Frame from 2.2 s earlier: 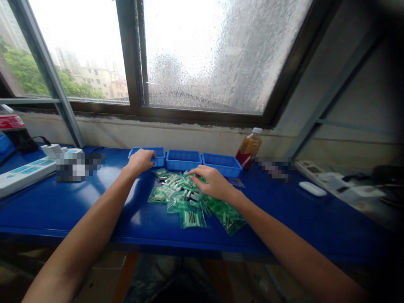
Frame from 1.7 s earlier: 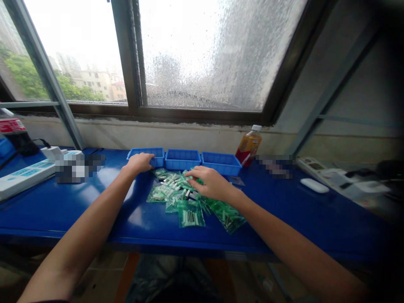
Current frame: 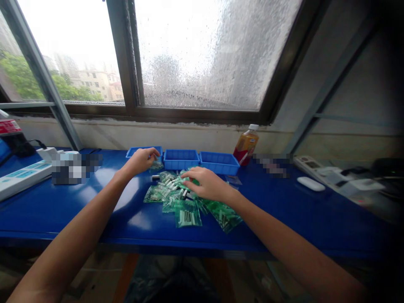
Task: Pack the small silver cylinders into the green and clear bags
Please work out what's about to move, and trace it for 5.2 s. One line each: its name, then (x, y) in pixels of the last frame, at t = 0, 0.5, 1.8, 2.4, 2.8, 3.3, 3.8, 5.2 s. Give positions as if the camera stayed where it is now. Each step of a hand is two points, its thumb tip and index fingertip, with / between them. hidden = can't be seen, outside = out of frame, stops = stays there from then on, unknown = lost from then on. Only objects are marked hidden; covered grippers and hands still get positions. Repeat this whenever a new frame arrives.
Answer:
green bag of silver cylinders: (156, 164) (188, 164) (185, 164) (146, 152) (138, 159) stops
left hand: (155, 156)/(160, 156) (186, 165)/(194, 167) (184, 157)/(186, 167) (145, 148)/(143, 141) (161, 161)/(165, 152) (167, 162)/(169, 155) (169, 161)/(169, 160) (181, 152)/(186, 165)
right hand: (185, 181)/(181, 178) (194, 158)/(186, 168) (195, 164)/(185, 161) (194, 165)/(190, 161) (201, 162)/(202, 154) (198, 168)/(197, 159) (200, 164)/(197, 159) (193, 163)/(190, 161)

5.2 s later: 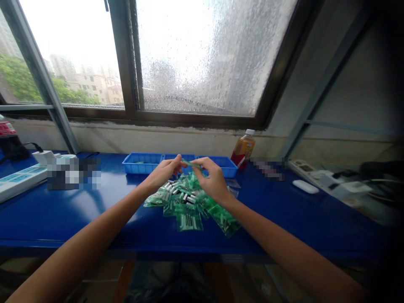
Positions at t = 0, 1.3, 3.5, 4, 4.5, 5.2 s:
green bag of silver cylinders: (188, 164) (185, 160) (142, 156) (141, 159) (140, 162) (140, 162)
green bag of silver cylinders: hidden hidden (160, 194) (160, 194) (160, 194) (185, 159)
left hand: (182, 156)/(186, 169) (181, 162)/(181, 161) (139, 151)/(138, 155) (150, 153)/(148, 153) (168, 190)/(168, 183) (178, 169)/(182, 169)

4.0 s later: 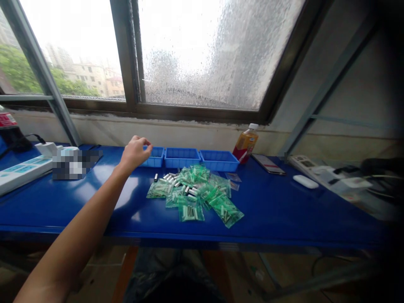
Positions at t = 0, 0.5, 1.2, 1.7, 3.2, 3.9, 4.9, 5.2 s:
green bag of silver cylinders: (162, 187) (162, 187) (187, 152) (183, 156) (181, 158) hidden hidden hidden
green bag of silver cylinders: (156, 192) (156, 192) (156, 192) (156, 192) (156, 192) (157, 189) (178, 155) (177, 151)
left hand: (152, 146)/(150, 146) (170, 182)/(170, 175) (180, 162)/(184, 161) (182, 157)/(180, 157) (178, 149)/(180, 159) (155, 148)/(157, 147) (177, 151)/(176, 152) (176, 149)/(174, 148)

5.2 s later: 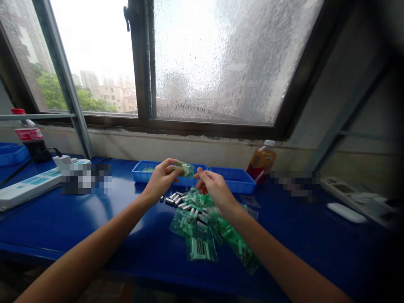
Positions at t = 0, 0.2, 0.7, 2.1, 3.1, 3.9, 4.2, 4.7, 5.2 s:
green bag of silver cylinders: (185, 170) (191, 177) (195, 173) (194, 174) (195, 172) (160, 170) (150, 169) hidden hidden
green bag of silver cylinders: hidden hidden hidden hidden hidden (192, 198) (192, 198) (191, 178) (189, 176)
left hand: (184, 169)/(182, 167) (186, 174)/(188, 178) (188, 171)/(187, 169) (186, 181)/(191, 184) (196, 186)/(198, 182) (166, 170)/(165, 161) (196, 199)/(189, 193) (185, 179)/(187, 178) (181, 164)/(188, 179)
right hand: (199, 166)/(194, 177) (198, 172)/(198, 172) (203, 172)/(203, 174) (200, 171)/(199, 177) (198, 175)/(193, 176) (199, 184)/(197, 182) (199, 191)/(198, 183) (202, 168)/(197, 184) (200, 179)/(189, 176)

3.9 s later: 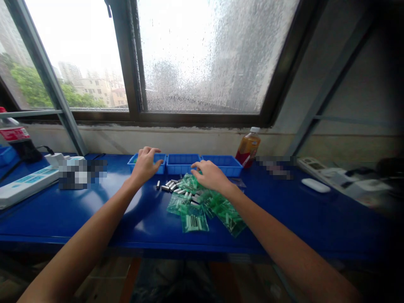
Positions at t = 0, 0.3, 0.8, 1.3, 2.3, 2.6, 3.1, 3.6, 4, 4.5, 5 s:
green bag of silver cylinders: (156, 160) (146, 160) hidden hidden hidden hidden hidden hidden hidden hidden hidden
green bag of silver cylinders: (187, 183) (186, 183) (184, 165) (182, 162) (187, 158) (187, 163) (196, 163) (185, 160) (189, 159) (182, 161) (154, 152)
left hand: (162, 160)/(160, 152) (190, 184)/(184, 180) (179, 165)/(181, 165) (174, 152)/(182, 166) (174, 152)/(183, 163) (182, 160)/(182, 161) (185, 168)/(193, 169) (178, 154)/(183, 165) (182, 162)/(185, 160) (176, 155)/(186, 167) (152, 152)/(153, 147)
right hand: (192, 170)/(191, 169) (192, 176)/(192, 170) (194, 154)/(190, 170) (192, 165)/(183, 162) (196, 156)/(194, 157) (198, 164)/(189, 162) (197, 156)/(195, 164) (193, 163)/(187, 162) (199, 153)/(193, 164) (193, 162)/(186, 160) (194, 164)/(188, 163)

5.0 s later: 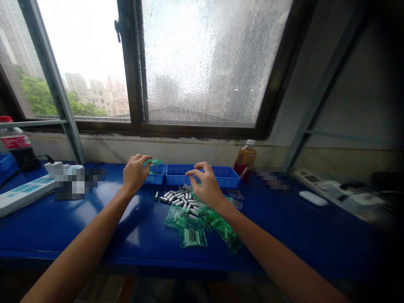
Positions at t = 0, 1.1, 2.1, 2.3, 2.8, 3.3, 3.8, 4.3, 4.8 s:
green bag of silver cylinders: (153, 163) (149, 171) stops
small clear bag: hidden (180, 177) (184, 179) (185, 178) (184, 177) (185, 179) (186, 177) (186, 175) (186, 171)
left hand: (151, 162)/(152, 157) (178, 178)/(178, 179) (183, 175)/(183, 178) (182, 173)/(184, 174) (184, 170)/(186, 181) (183, 176)/(185, 176) (183, 170)/(191, 177) (185, 175)/(188, 174) (184, 174)/(187, 179)
right hand: (192, 175)/(186, 175) (188, 190)/(188, 187) (194, 179)/(183, 178) (189, 173)/(187, 179) (189, 179)/(180, 174) (191, 170)/(185, 177) (194, 174)/(190, 175) (192, 168)/(186, 178) (192, 170)/(193, 174)

